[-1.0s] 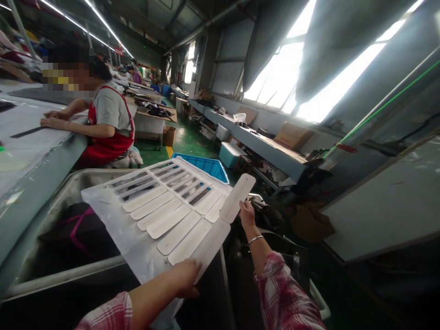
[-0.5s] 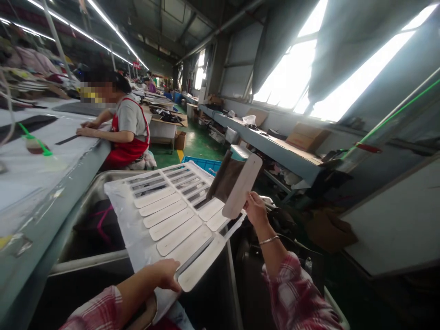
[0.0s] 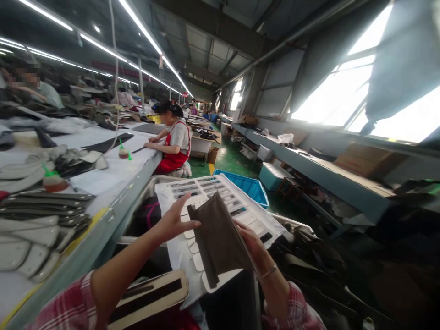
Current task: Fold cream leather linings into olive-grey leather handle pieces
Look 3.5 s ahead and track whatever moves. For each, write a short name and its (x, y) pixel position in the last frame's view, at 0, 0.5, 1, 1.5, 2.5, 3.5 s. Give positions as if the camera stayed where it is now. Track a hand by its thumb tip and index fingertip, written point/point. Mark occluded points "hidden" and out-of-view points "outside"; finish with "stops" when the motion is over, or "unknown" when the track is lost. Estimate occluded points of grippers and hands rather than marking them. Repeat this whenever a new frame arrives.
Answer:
cream oblong lining with dark divider flap: (224, 238) (168, 238) (127, 258) (153, 249) (153, 277) (121, 298)
olive-grey leather shell with cream interior: (148, 301) (148, 301) (148, 301) (148, 301) (131, 329) (120, 329)
left hand: (196, 225)/(191, 201) (174, 292)/(171, 244) (102, 293)/(120, 262) (107, 293)/(125, 270) (105, 312)/(113, 309) (66, 313)/(76, 299)
right hand: (235, 228)/(226, 220) (179, 233)/(181, 220) (152, 285)/(157, 231) (170, 266)/(174, 235) (177, 284)/(176, 249) (142, 306)/(144, 265)

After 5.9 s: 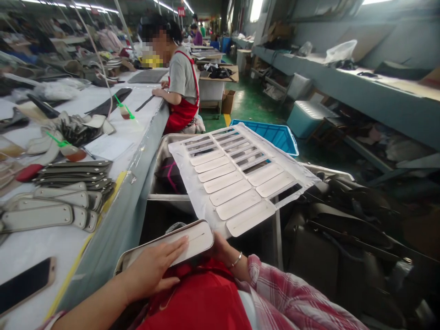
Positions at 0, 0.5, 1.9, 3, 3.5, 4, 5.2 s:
left hand: (174, 278)/(189, 245) (177, 265)/(191, 244) (173, 264)/(183, 245) (113, 266)/(113, 282) (117, 262)/(118, 277) (122, 265)/(121, 280) (120, 267)/(120, 282)

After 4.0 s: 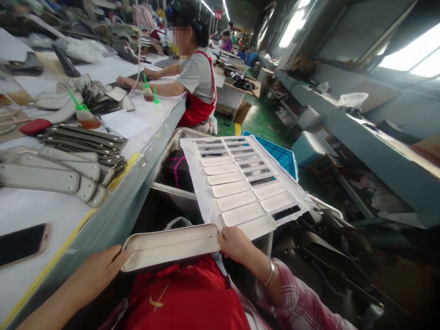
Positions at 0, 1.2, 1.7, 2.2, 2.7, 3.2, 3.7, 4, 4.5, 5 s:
cream oblong lining with dark divider flap: (171, 247) (173, 245) (175, 244) (176, 244) (180, 242) stops
olive-grey leather shell with cream interior: (172, 258) (174, 254) (176, 254) (177, 254) (180, 251) stops

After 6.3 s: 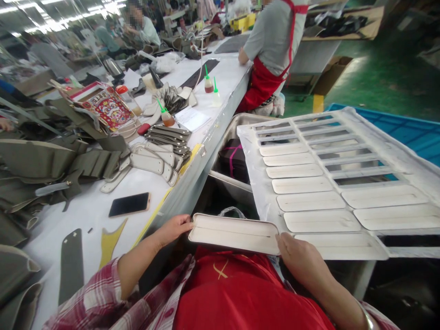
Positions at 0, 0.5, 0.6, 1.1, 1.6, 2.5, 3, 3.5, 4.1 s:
cream oblong lining with dark divider flap: (234, 234) (229, 234) (227, 236) (226, 237) (225, 237) (223, 236) (223, 236) (228, 232) (229, 235)
olive-grey leather shell with cream interior: (234, 242) (229, 244) (227, 247) (226, 245) (225, 246) (223, 244) (223, 244) (227, 241) (228, 244)
left hand: (194, 224)/(186, 229) (195, 228)/(187, 228) (202, 230)/(192, 228) (266, 271)/(271, 245) (266, 271)/(269, 249) (268, 275)/(268, 246) (269, 275)/(270, 244) (269, 286)/(269, 242) (193, 228)/(189, 229)
right hand: (278, 241)/(281, 246) (281, 241)/(281, 249) (281, 242)/(282, 249) (282, 237)/(284, 250) (288, 230)/(282, 249) (280, 234)/(283, 249) (278, 239)/(282, 247) (269, 238)/(280, 246) (269, 241)/(279, 251)

